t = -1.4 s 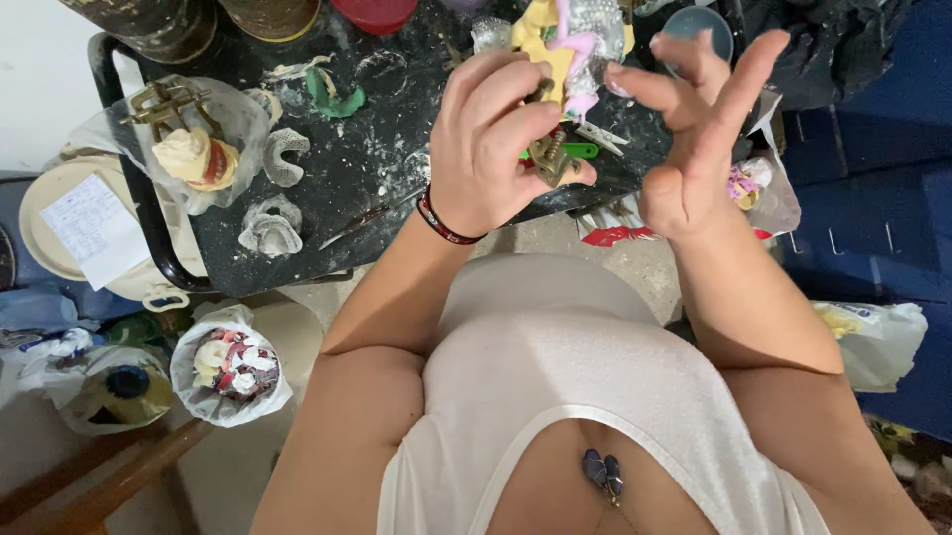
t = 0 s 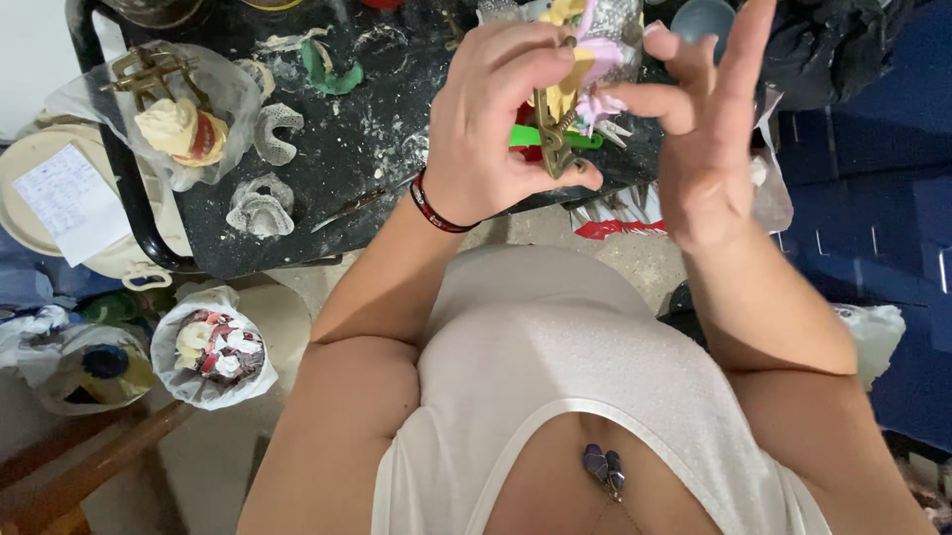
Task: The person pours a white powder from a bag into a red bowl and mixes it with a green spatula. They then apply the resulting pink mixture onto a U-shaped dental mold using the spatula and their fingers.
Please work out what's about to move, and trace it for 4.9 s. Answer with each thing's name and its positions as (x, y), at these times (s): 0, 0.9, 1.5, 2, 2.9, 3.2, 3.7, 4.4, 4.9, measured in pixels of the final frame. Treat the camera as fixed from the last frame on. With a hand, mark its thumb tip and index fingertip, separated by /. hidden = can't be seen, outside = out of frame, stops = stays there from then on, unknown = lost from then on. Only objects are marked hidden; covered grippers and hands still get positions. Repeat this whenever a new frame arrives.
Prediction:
brass articulator with yellow dental cast and pink-filled impression tray: (571, 74) (562, 86) (565, 80) (562, 62) (564, 65) (541, 55) (513, 87) (493, 124) (513, 132)
left hand: (603, 185)/(568, 61) (593, 185)/(569, 70) (600, 182)/(541, 63) (591, 150)/(484, 54) (600, 153)/(490, 67) (566, 119)/(461, 48) (423, 20)/outside (417, 41)/(555, 6) (435, 48)/(574, 12)
right hand: (710, 176)/(759, 12) (627, 190)/(705, 33) (606, 231)/(660, 155) (651, 231)/(749, 113) (550, 238)/(649, 148) (640, 249)/(749, 159) (674, 196)/(752, 97) (548, 305)/(573, 210) (536, 294)/(553, 211)

